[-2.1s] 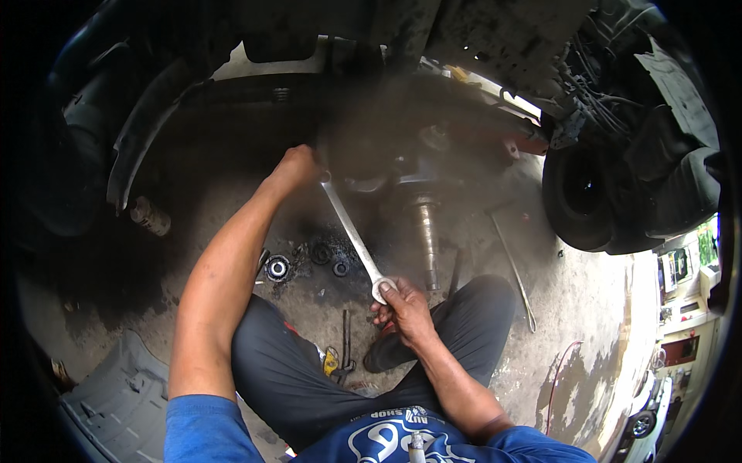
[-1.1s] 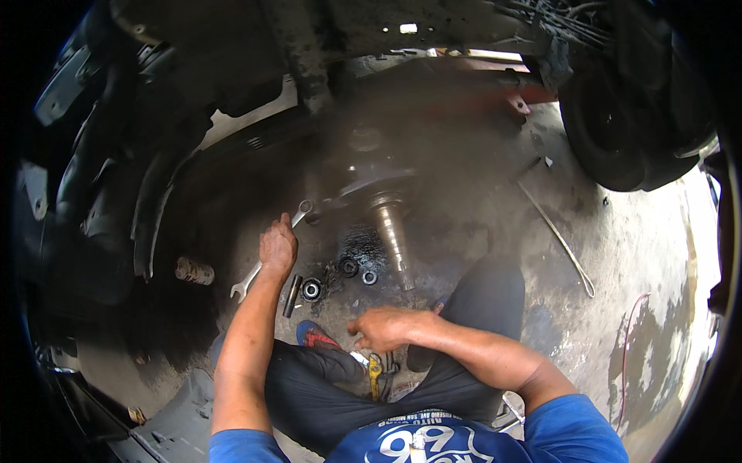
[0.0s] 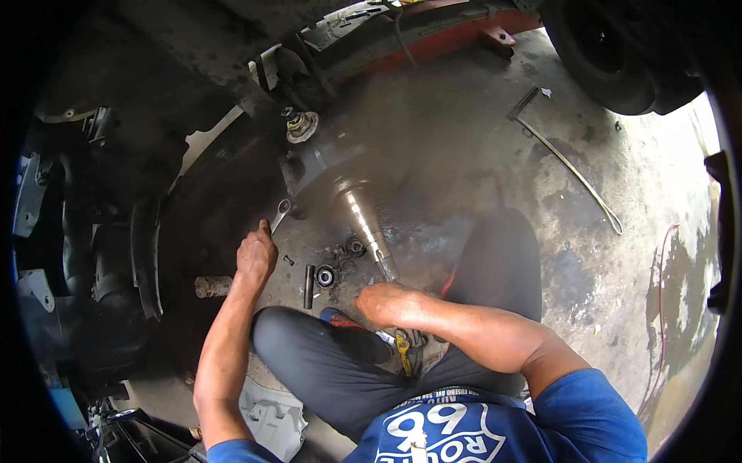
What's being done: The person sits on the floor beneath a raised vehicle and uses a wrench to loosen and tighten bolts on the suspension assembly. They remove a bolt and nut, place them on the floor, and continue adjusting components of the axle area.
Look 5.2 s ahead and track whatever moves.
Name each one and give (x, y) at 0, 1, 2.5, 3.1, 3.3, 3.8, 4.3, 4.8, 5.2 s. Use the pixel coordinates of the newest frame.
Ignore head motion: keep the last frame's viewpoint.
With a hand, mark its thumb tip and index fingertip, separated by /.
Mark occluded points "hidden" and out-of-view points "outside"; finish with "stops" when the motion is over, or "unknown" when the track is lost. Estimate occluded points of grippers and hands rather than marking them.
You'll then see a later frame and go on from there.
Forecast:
large silver combination wrench: (259, 243) (249, 222) (254, 242) (249, 240) (272, 251) (276, 260) (289, 266) (298, 268) (250, 212)
left hand: (265, 231)/(262, 227) (258, 210)/(257, 211) (267, 224)/(264, 216) (255, 221)/(254, 220) (273, 235)/(269, 232) (274, 224)/(271, 231) (297, 229)/(281, 238) (299, 229)/(281, 230) (266, 199)/(264, 199)
right hand: (376, 317)/(374, 314) (389, 316)/(384, 310) (396, 310)/(395, 306) (381, 315)/(378, 311) (380, 316)/(378, 312) (385, 319)/(379, 313) (402, 314)/(397, 303) (405, 314)/(404, 308) (392, 318)/(389, 315)

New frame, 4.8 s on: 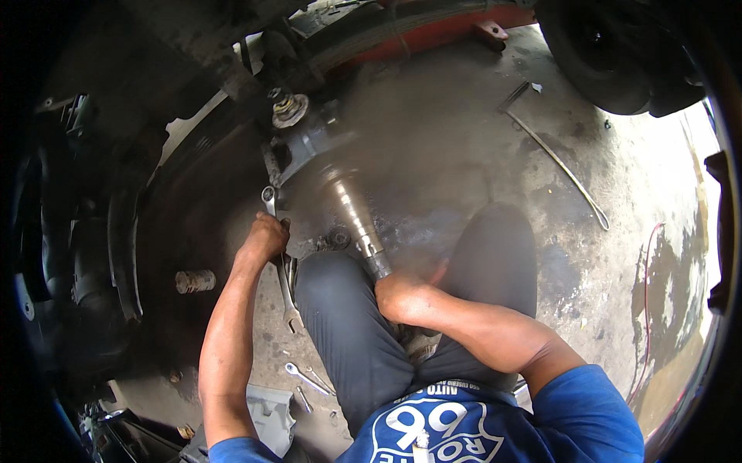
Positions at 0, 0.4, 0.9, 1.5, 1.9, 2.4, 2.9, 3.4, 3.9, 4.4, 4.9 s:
large silver combination wrench: (281, 262) (231, 203) (229, 225) (267, 261) (294, 259) (242, 243) (228, 204) (268, 243) (272, 255) (256, 244) (281, 248)
left hand: (281, 220)/(263, 221) (248, 189)/(245, 189) (237, 205)/(236, 197) (266, 228)/(260, 230) (282, 222)/(285, 231) (254, 221)/(252, 214) (237, 201)/(245, 183) (271, 225)/(266, 225) (277, 209)/(255, 191) (267, 213)/(268, 210) (255, 196)/(267, 202)
right hand: (393, 309)/(392, 302) (380, 313)/(377, 309) (370, 314)/(368, 311) (358, 350)/(356, 347) (353, 349)/(352, 346) (360, 336)/(356, 334) (367, 324)/(359, 318) (357, 330)/(353, 319) (285, 315)/(297, 305) (238, 266)/(235, 280) (293, 279)/(297, 288)

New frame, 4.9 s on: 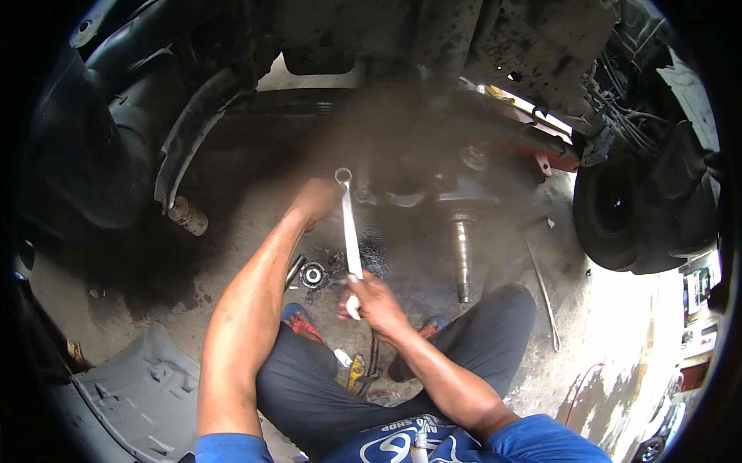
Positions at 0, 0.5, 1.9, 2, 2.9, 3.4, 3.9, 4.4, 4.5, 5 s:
large silver combination wrench: (351, 243) (377, 248) (319, 222) (321, 229) (386, 246) (376, 250) (318, 229) (376, 254) stops
left hand: (341, 185)/(344, 196) (356, 183)/(353, 187) (361, 186)/(361, 186) (356, 176)/(356, 176) (355, 187)/(354, 185) (354, 188)/(354, 188) (359, 184)/(355, 184) (358, 187)/(357, 189) (354, 186)/(352, 188) (352, 185)/(353, 184)
right hand: (350, 275)/(341, 285) (390, 283)/(383, 294) (293, 255)/(268, 257) (307, 254)/(281, 263) (401, 268)/(383, 276) (376, 265)/(370, 288) (271, 251)/(253, 246) (378, 267)/(358, 287) (385, 263)/(364, 282) (368, 266)/(365, 287)

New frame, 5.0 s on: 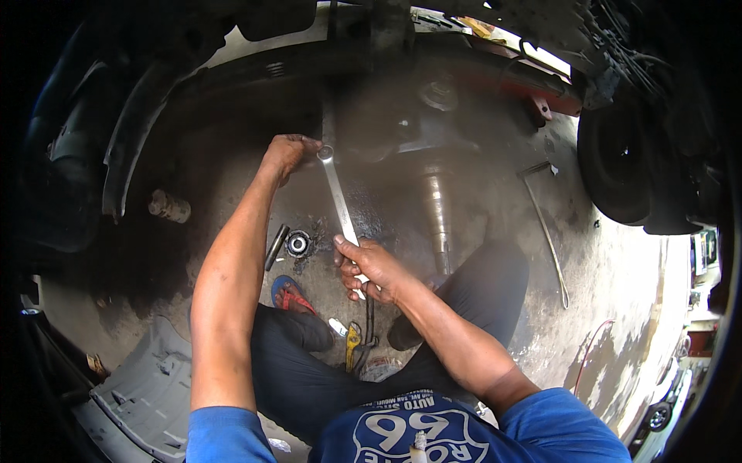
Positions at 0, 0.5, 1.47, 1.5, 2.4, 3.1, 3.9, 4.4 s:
large silver combination wrench: (345, 222) (283, 202) (343, 223) (343, 223) (345, 217) (303, 218) (284, 215) (274, 194)
left hand: (318, 145)/(320, 144) (325, 144)/(314, 147) (324, 180)/(327, 186) (327, 181)/(329, 187) (325, 175)/(342, 183) (312, 187)/(310, 217) (294, 210)/(288, 203) (295, 174)/(284, 181)
right hand: (336, 235)/(336, 259) (239, 234)/(241, 233) (348, 244)/(336, 248) (349, 245)/(336, 249) (352, 247)/(342, 254) (287, 254)/(281, 267) (232, 259)/(235, 261) (229, 233)/(222, 231)

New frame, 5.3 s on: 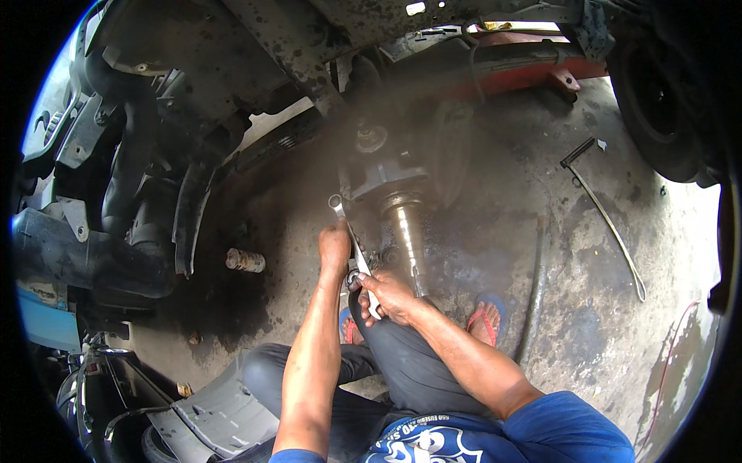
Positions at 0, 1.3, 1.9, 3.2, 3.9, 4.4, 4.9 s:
large silver combination wrench: (358, 255) (333, 260) (322, 252) (343, 260) (340, 259) (332, 257) (316, 256)
left hand: (342, 217)/(350, 231) (338, 247)/(332, 241) (333, 249)/(321, 242) (339, 220)/(343, 226) (334, 218)/(343, 225) (344, 221)/(333, 227) (329, 235)/(322, 232)
right hand: (360, 275)/(354, 290) (323, 291)/(322, 301) (299, 297)/(303, 298) (335, 282)/(337, 296) (331, 279)/(329, 292) (313, 289)/(308, 300) (291, 285)/(297, 289)

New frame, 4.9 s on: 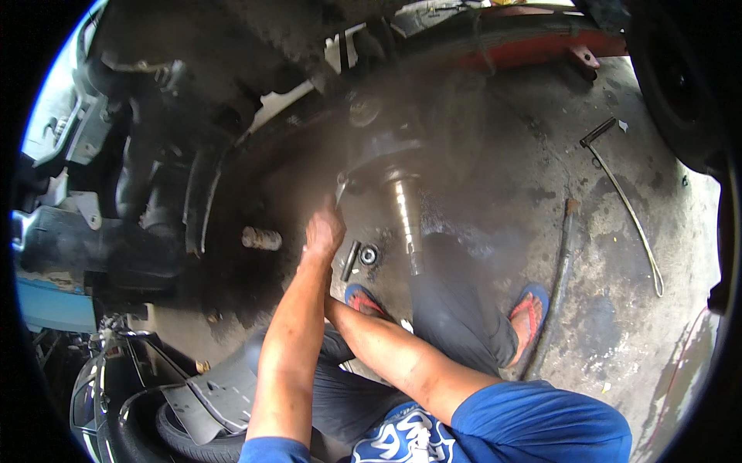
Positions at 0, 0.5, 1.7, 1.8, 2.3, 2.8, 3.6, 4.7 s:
large silver combination wrench: (326, 233) (318, 226) (312, 228) (311, 229) (309, 228) (318, 220) (459, 276) (442, 293)
left hand: (338, 211)/(331, 208) (325, 219)/(321, 219) (281, 248)/(295, 241) (280, 247)/(293, 241) (277, 250)/(284, 256) (263, 220)/(251, 214) (273, 175)/(262, 166) (406, 244)/(408, 241)
right hand: (301, 262)/(308, 266) (292, 254)/(297, 257) (289, 239)/(288, 260) (285, 241)/(283, 259) (288, 233)/(289, 250) (303, 224)/(302, 224) (450, 293)/(464, 283) (418, 319)/(420, 311)

